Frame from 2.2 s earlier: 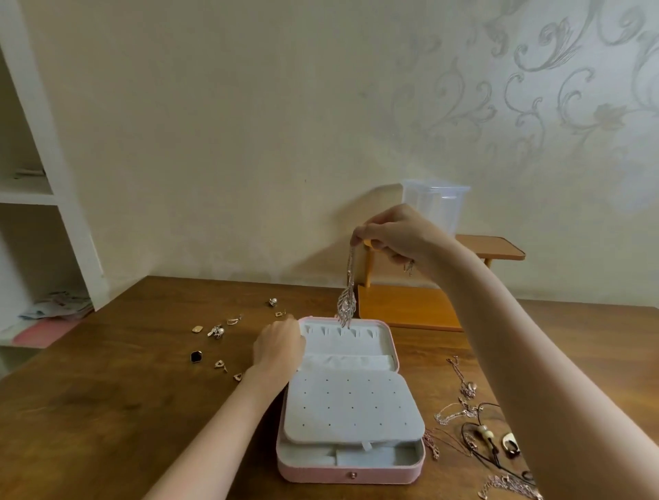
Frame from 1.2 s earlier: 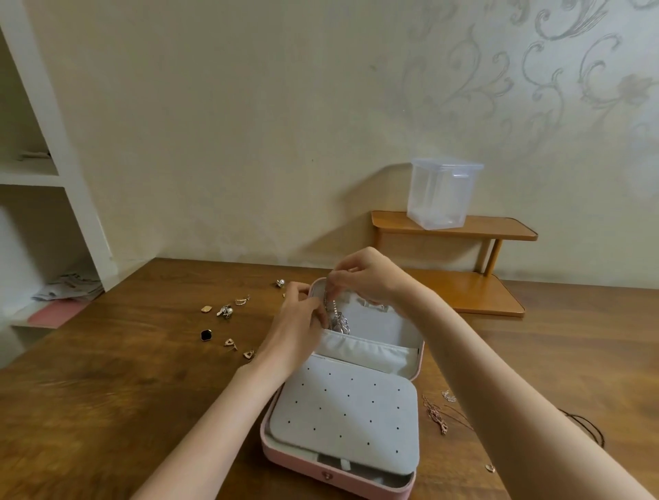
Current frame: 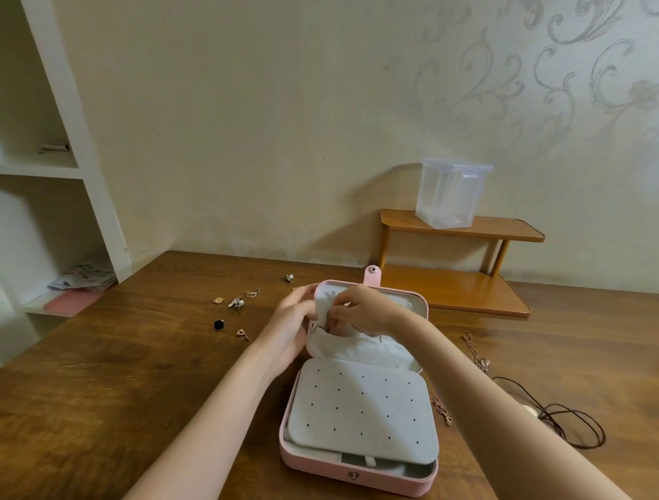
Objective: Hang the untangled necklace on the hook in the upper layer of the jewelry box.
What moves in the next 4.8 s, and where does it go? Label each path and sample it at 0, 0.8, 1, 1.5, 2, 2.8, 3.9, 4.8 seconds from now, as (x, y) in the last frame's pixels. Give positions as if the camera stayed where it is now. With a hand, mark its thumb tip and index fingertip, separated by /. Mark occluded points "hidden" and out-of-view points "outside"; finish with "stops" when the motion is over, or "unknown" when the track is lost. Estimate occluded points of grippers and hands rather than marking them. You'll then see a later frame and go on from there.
pink jewelry box: (360, 390) (361, 388) (362, 387) (363, 390) (365, 391) (365, 390) (366, 396) (381, 414)
silver necklace with ornate pendant: hidden (320, 316) (323, 316) (329, 305) (325, 303) (328, 322) (328, 329) (328, 329)
left hand: (317, 316)/(333, 285) (326, 291)/(327, 280) (327, 293)/(327, 280) (327, 302)/(323, 279) (328, 311)/(323, 279) (327, 295)/(327, 282) (321, 302)/(322, 285) (361, 299)/(370, 289)
right hand: (328, 308)/(326, 320) (333, 273)/(347, 281) (350, 279)/(352, 283) (339, 323)/(330, 304) (331, 317)/(318, 308) (342, 304)/(347, 313) (340, 332)/(329, 319) (479, 352)/(477, 349)

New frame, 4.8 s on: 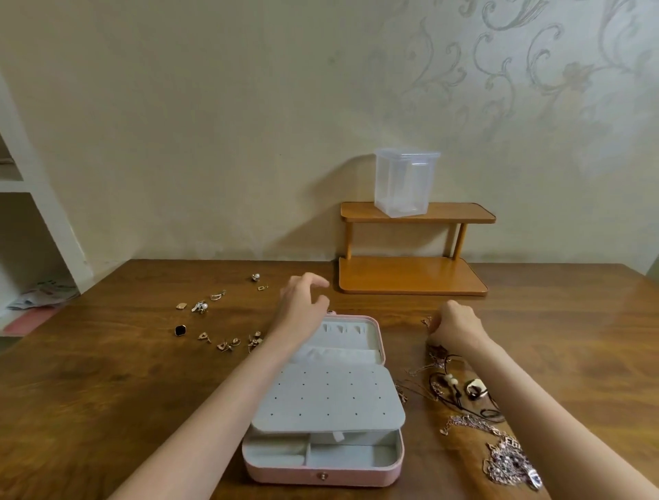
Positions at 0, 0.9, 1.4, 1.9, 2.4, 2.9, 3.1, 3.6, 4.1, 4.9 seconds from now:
thin necklace with dark round pendant: (432, 340) (449, 191) (441, 207) (422, 261) (408, 307) (394, 302) (382, 324) (400, 356) (388, 361) (361, 347)
left hand: (318, 293)/(327, 282) (421, 211)/(436, 210) (399, 254)/(414, 255) (391, 257)/(407, 261) (375, 274)/(382, 260) (372, 268)/(376, 264) (371, 264)/(376, 266) (378, 293)/(385, 287) (368, 303)/(364, 305) (359, 279)/(368, 288)
right hand: (437, 334)/(435, 331) (402, 158)/(408, 151) (418, 149)/(420, 144) (416, 219)/(419, 218) (390, 301)/(387, 300) (376, 267)/(370, 269) (373, 267)/(369, 271) (378, 296)/(375, 303) (373, 309)/(368, 308) (356, 295)/(360, 284)

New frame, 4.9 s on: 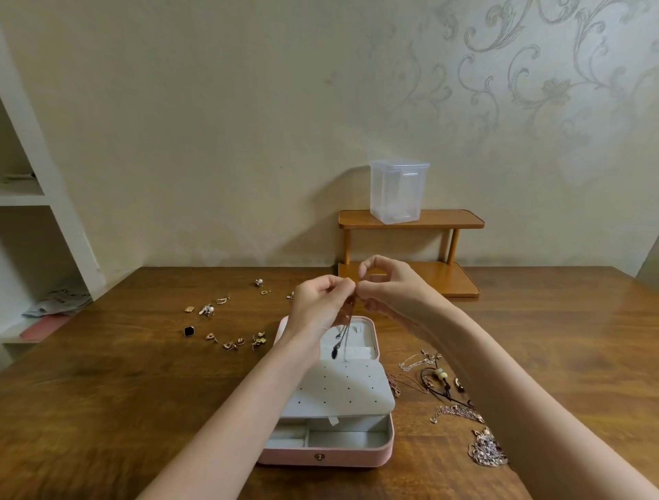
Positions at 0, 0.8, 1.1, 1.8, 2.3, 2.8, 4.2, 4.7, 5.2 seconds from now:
thin necklace with dark round pendant: (344, 326) (358, 315) (348, 311) (333, 325) (332, 287) (329, 283) (336, 308) (338, 308) (346, 304)
left hand: (352, 278)/(360, 286) (349, 277)/(354, 287) (349, 289)/(342, 289) (325, 280)/(325, 275) (309, 282)/(305, 276) (320, 271)/(323, 271) (337, 291)/(339, 291) (344, 299)/(352, 293) (344, 288)/(347, 297)
right hand: (349, 293)/(352, 282) (352, 285)/(356, 276) (369, 266)/(363, 270) (333, 322)/(320, 321) (366, 281)/(358, 289) (350, 267)/(349, 280) (345, 286)/(345, 295) (347, 288)/(345, 299) (352, 293)/(357, 302)

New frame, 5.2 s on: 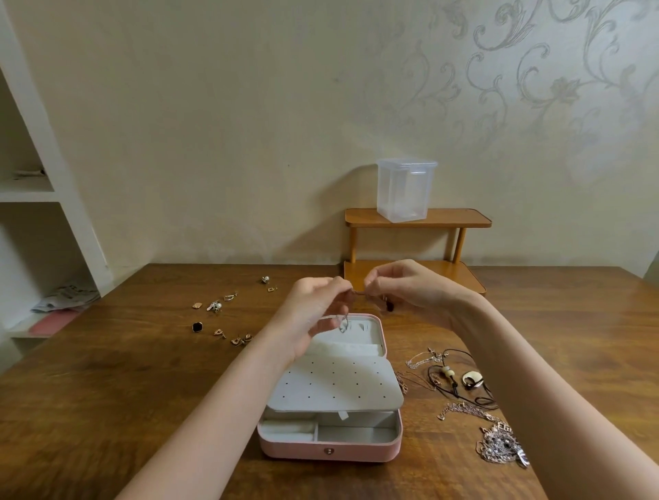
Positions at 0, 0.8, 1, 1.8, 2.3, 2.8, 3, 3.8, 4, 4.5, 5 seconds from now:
thin necklace with dark round pendant: (355, 301) (352, 290) (360, 281) (354, 271) (357, 282) (367, 285) (354, 287) (364, 290) (369, 291) (369, 283) (336, 270)
left hand: (353, 284)/(357, 294) (345, 278)/(351, 271) (365, 275)/(368, 271) (353, 253)/(358, 259) (350, 257)/(357, 261) (348, 256)/(353, 263) (357, 260)/(359, 257) (369, 265)/(367, 277) (365, 255)/(363, 265) (367, 263)/(360, 268) (330, 250)/(318, 241)
right hand: (362, 290)/(367, 299) (364, 275)/(360, 286) (363, 267)/(360, 279) (363, 248)/(362, 249) (347, 263)/(350, 264) (362, 264)/(368, 273) (356, 263)/(349, 276) (365, 273)/(368, 281) (369, 267)/(376, 273) (367, 257)/(366, 262) (373, 252)/(380, 258)

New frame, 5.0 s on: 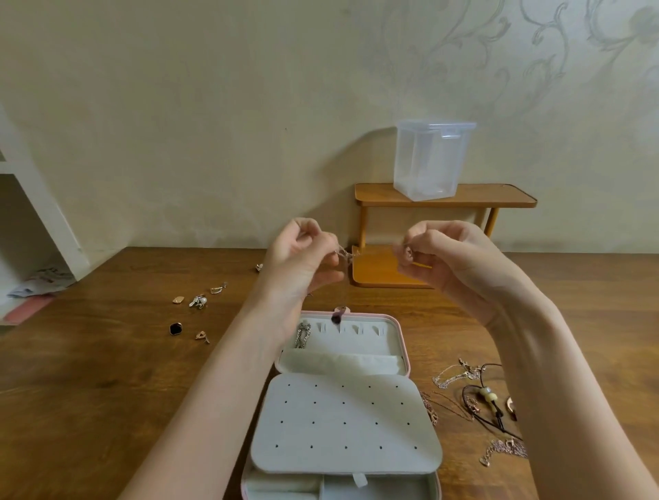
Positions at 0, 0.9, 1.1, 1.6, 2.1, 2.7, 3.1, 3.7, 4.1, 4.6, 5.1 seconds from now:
thin necklace with dark round pendant: (348, 268) (365, 275) (359, 274) (347, 311) (351, 329) (346, 308) (366, 306) (351, 299) (355, 292) (353, 304) (334, 275)
left hand: (340, 239)/(323, 228) (338, 241)/(331, 233) (335, 237)/(324, 235) (334, 263)/(343, 249) (332, 217)/(341, 257) (369, 197)/(369, 247) (359, 176)/(352, 204) (351, 227)/(365, 275) (343, 306)/(357, 323) (330, 254)/(326, 285) (308, 303)/(312, 310)
right hand: (400, 245)/(413, 254) (418, 221)/(422, 227) (384, 230)/(402, 235) (400, 232)/(397, 243) (400, 235)/(396, 246) (376, 188)/(362, 196) (341, 258)/(312, 255) (347, 211)/(350, 237) (405, 239)/(390, 260) (335, 277)/(318, 303) (337, 239)/(338, 242)

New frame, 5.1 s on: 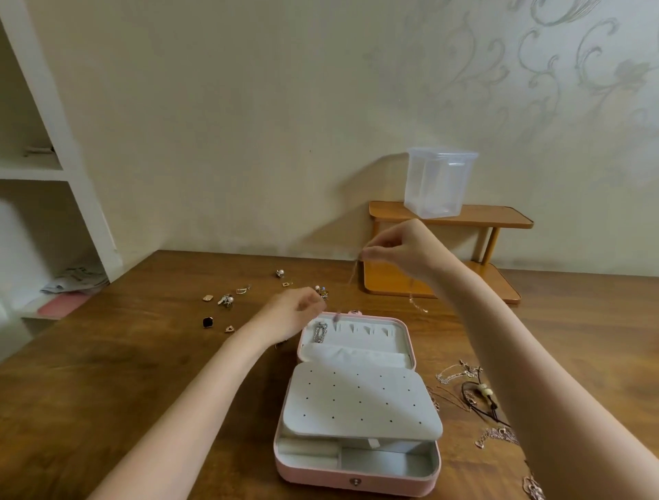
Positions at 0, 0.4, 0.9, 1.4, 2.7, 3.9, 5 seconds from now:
pink jewelry box: (359, 402) (361, 405) (362, 389) (363, 387) (372, 397) stops
thin necklace with dark round pendant: (353, 278) (358, 297) (347, 288) (347, 287) (338, 316) (344, 315) (347, 316)
left hand: (328, 303)/(331, 309) (337, 344)/(331, 349) (342, 328)/(333, 324) (339, 334)/(333, 330) (346, 297)/(339, 284) (336, 298)/(338, 281) (343, 298)/(340, 283)
right hand: (357, 248)/(357, 250) (363, 257)/(363, 261) (348, 237)/(348, 242) (345, 239)/(347, 245) (362, 280)/(370, 291) (356, 275)/(364, 278) (355, 294)/(349, 288)

